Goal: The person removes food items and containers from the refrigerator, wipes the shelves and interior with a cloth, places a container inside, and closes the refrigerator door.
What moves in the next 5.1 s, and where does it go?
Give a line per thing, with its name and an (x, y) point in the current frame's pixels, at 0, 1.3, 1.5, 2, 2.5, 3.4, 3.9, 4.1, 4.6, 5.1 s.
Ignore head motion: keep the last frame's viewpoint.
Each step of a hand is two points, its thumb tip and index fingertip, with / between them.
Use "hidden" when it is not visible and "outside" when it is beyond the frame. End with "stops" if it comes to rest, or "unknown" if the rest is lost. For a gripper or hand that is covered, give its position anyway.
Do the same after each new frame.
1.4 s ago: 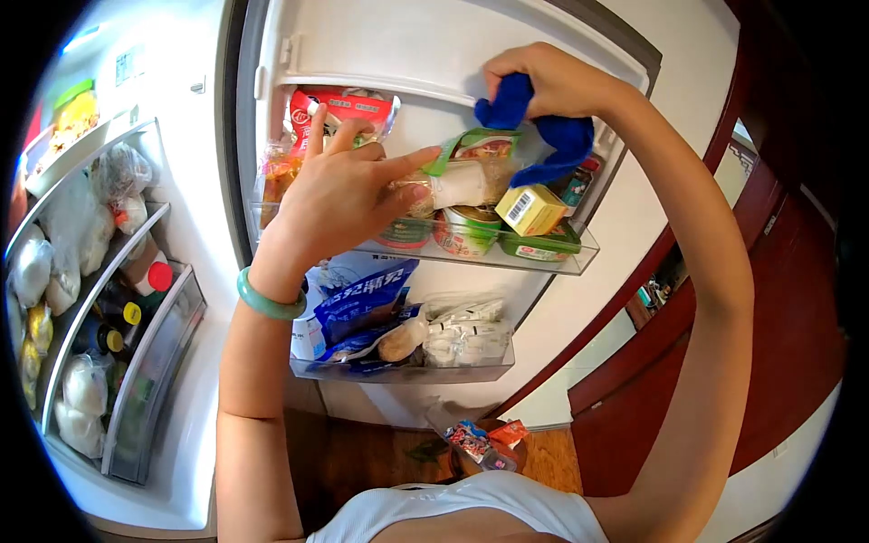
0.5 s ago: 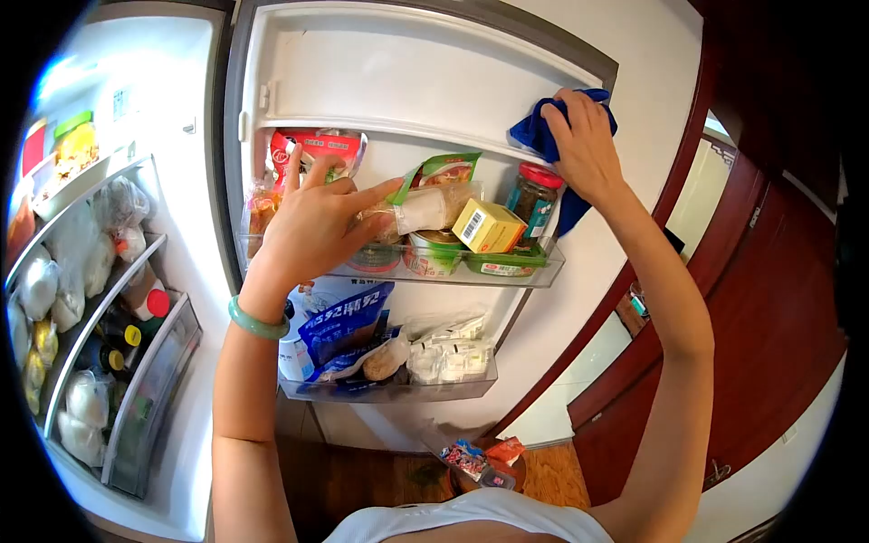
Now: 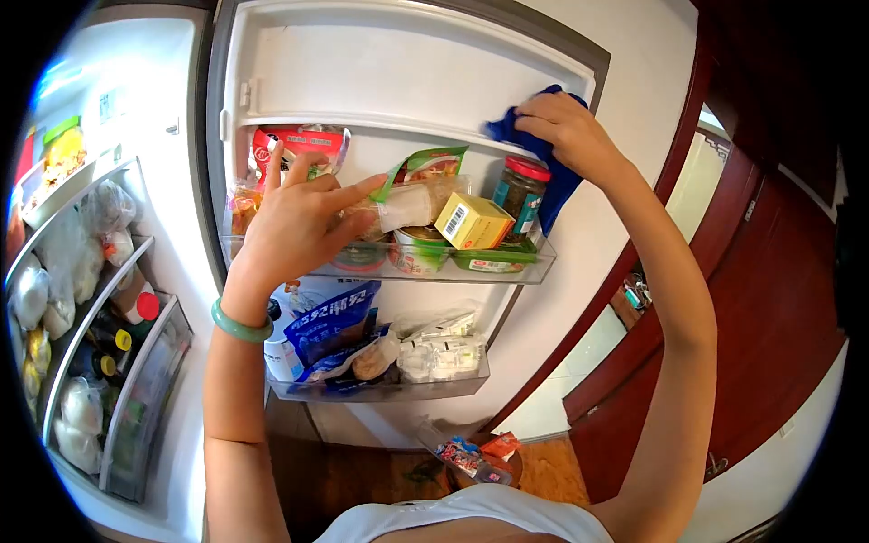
blue cloth: (540, 141) (532, 127) (459, 77) (309, 65) (306, 66) (427, 120) (335, 366) (358, 399) (197, 90) (233, 86)
left hand: (363, 213)/(380, 176) (366, 215)/(379, 175) (366, 215)/(374, 178) (363, 217)/(367, 183) (360, 219)/(365, 183) (347, 198)/(291, 122) (319, 380)/(295, 302) (326, 425)/(326, 368) (186, 118)/(207, 67) (229, 92)/(240, 83)
right hand: (546, 129)/(524, 122) (541, 117)/(522, 99) (470, 71)/(455, 53) (278, 55)/(275, 44) (277, 47)/(274, 36) (414, 77)/(339, 27) (378, 289)/(327, 241) (369, 313)/(361, 311) (610, 155)/(613, 137) (575, 177)/(588, 159)

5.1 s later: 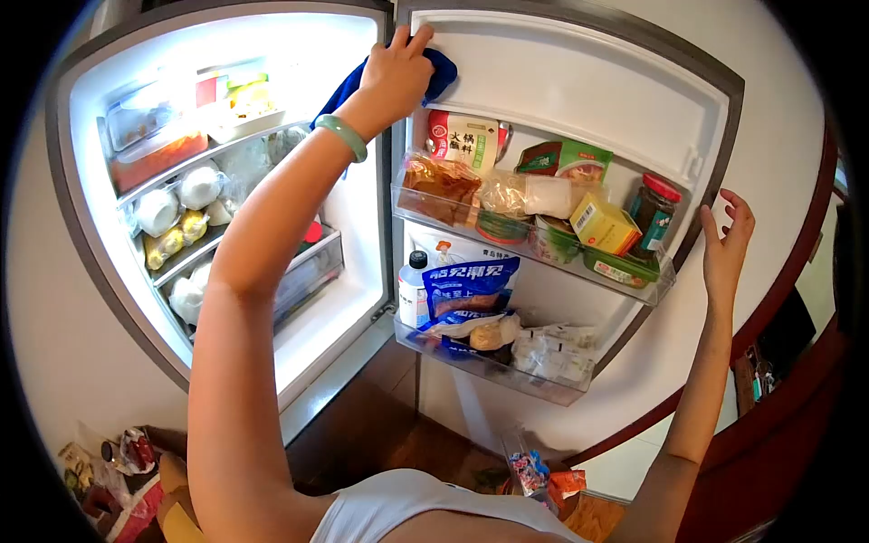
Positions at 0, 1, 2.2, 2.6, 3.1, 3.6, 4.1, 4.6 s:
blue cloth: (414, 76) (454, 273) (384, 40) (411, 30) (587, 44) (610, 53) (377, 29) (607, 109)
left hand: (411, 80)/(420, 75) (441, 213)/(511, 197) (445, 32)/outside (445, 31)/(470, 3) (630, 63)/(653, 56) (649, 69)/(670, 65) (412, 16)/(430, 4) (635, 129)/(660, 112)
right hand: (707, 207)/(722, 191) (532, 282)/(564, 204) (708, 197)/(726, 185) (703, 219)/(709, 203) stops

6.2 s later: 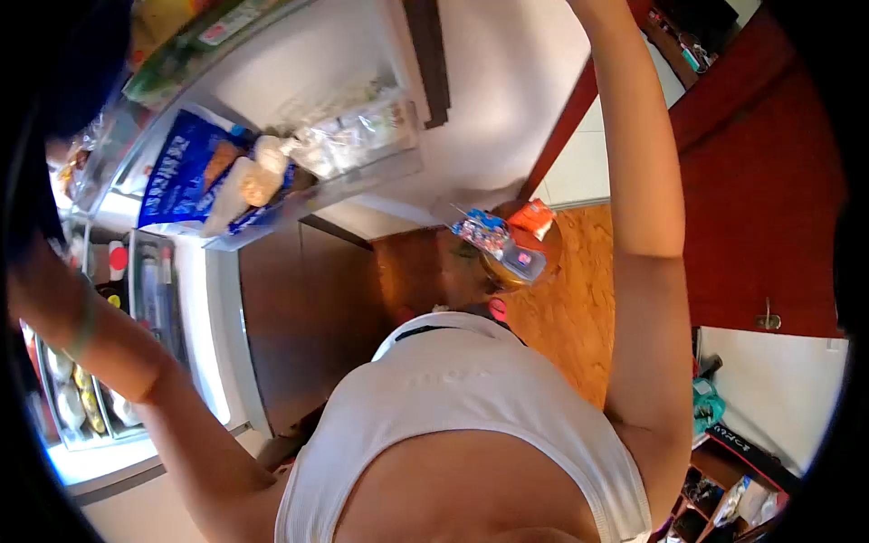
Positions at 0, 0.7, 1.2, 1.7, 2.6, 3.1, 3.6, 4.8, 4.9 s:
blue cloth: (61, 102) (594, 273) (588, 302) (610, 296) (637, 289) (622, 291) (603, 257) (616, 244) (616, 244)
blue and clear bag of dried food: (482, 232) (482, 232) (482, 232) (482, 232) (479, 233) (466, 237) (499, 231) (552, 158) (550, 162)
left hand: (84, 166)/(43, 157) (472, 48)/(481, 27) (454, 38)/(447, 12) unknown
right hand: outside (593, 276)/(592, 249) (629, 279)/(598, 267) unknown

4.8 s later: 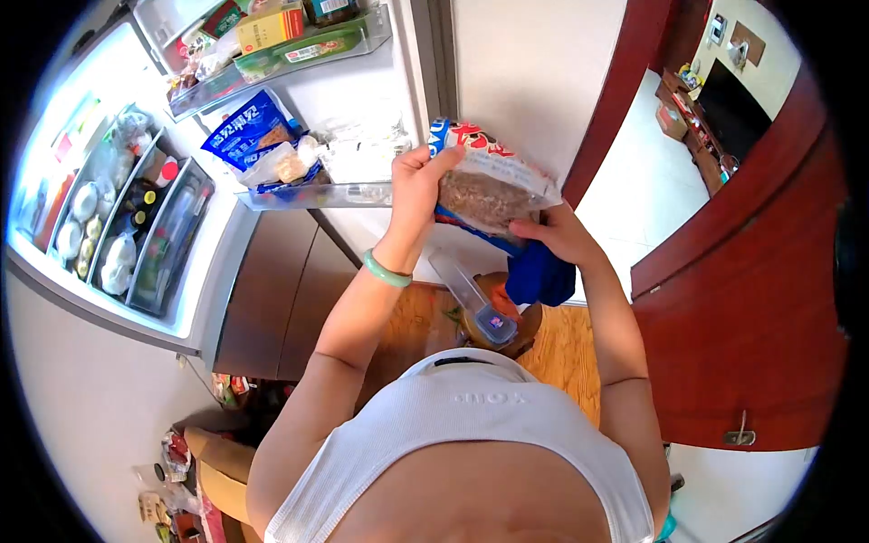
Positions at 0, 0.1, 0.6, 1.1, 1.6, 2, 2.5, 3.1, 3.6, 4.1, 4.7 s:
blue cloth: (540, 274) (537, 270) (520, 252) (488, 239) (476, 249) (448, 267) (404, 301) (390, 317) (417, 315) (403, 322) (385, 343)
blue and clear bag of dried food: (490, 187) (486, 188) (459, 192) (419, 179) (370, 195) (364, 206) (332, 244) (336, 257) (363, 255) (357, 260) (367, 282)
left hand: (461, 153)/(465, 155) (452, 150)/(455, 152) (409, 156)/(426, 160) (363, 185)/(385, 170) (358, 213)/(337, 175) (352, 228)/(328, 190) (315, 267)/(311, 228) (318, 274)/(316, 243) (338, 280)/(327, 245) (337, 275)/(337, 247) (350, 287)/(359, 272)
right hand: (509, 225)/(507, 200) (506, 220)/(502, 195) (488, 199)/(510, 142) (460, 174)/(451, 170) (418, 207)/(430, 184) (405, 229)/(399, 179) (373, 264)/(373, 222) (372, 280)/(381, 250) (410, 273)/(409, 250) (391, 284)/(398, 264) (388, 305)/(407, 290)

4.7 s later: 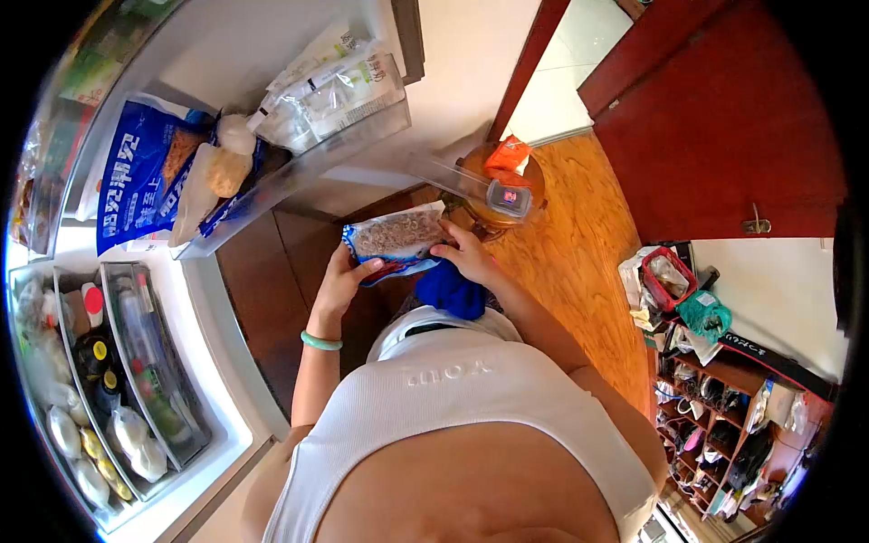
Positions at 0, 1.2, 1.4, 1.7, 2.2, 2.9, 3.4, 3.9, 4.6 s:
blue cloth: (451, 289) (609, 236) (606, 232) (607, 226) (554, 193) (563, 194) (619, 160) (618, 155) (617, 171)
blue and clear bag of dried food: (396, 240) (597, 182) (597, 179) (594, 175) (536, 149) (531, 159) hidden hidden (521, 160)
orange food packet: (508, 162) (508, 162) (506, 166) (501, 175) (514, 146) (542, 106) (588, 87) (595, 74) (604, 114)
left hand: (382, 259)/(376, 235) (517, 165)/(499, 147) (500, 163)/(484, 143) (490, 161)/(488, 160) (485, 126)/(483, 128) (512, 86)/(519, 88) (583, 57)/(599, 61) (599, 84)/(592, 73) (596, 126)/(583, 116)
right hand: (431, 249)/(433, 220) (605, 210)/(601, 202) (605, 207)/(602, 201) (603, 201)/(601, 195) (547, 167)/(543, 160) (552, 175)/(552, 165) (599, 148)/(580, 125) (593, 123)/(585, 120) (608, 154)/(609, 125)

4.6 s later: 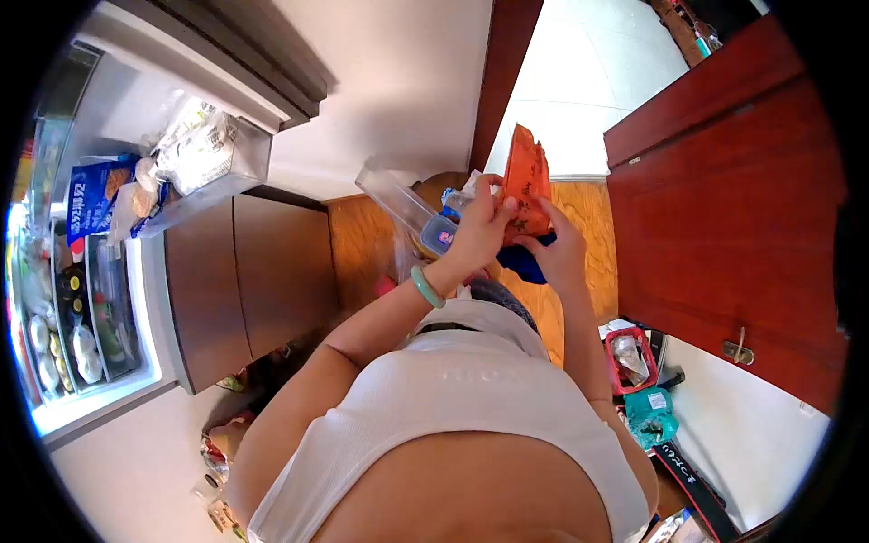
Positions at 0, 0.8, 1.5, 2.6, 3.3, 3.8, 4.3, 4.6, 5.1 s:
blue cloth: (524, 261) (534, 291) (521, 294) (522, 282) (517, 287) (495, 264) (478, 258) (466, 297) (437, 299)
orange food packet: (525, 186) (531, 255) (525, 236) (504, 240) (493, 250) (467, 233) (439, 230) stops
clear plastic fridge door bin: (407, 210) (407, 210) (407, 210) (407, 210) (416, 217) (387, 244) (356, 279) (352, 272) (323, 257)
small container with blue-rimmed lid: (441, 236) (441, 236) (441, 236) (437, 237) (444, 252) (426, 265) (399, 288) (396, 271) (382, 260)
left hand: (509, 199)/(502, 182) (514, 236)/(505, 217) (510, 252)/(498, 235) (459, 239)/(412, 234) (411, 218)/(409, 219) (390, 250)/(391, 245) (361, 284)/(363, 277) (353, 277)/(361, 269) (327, 267)/(325, 263)
right hand: (520, 236)/(536, 199) (530, 271)/(541, 248) (516, 264)/(517, 254) (512, 258)/(519, 250) (503, 266)/(513, 258) (480, 246)/(485, 239) (459, 244)/(470, 232) (447, 287)/(442, 255) (420, 276)/(405, 252)

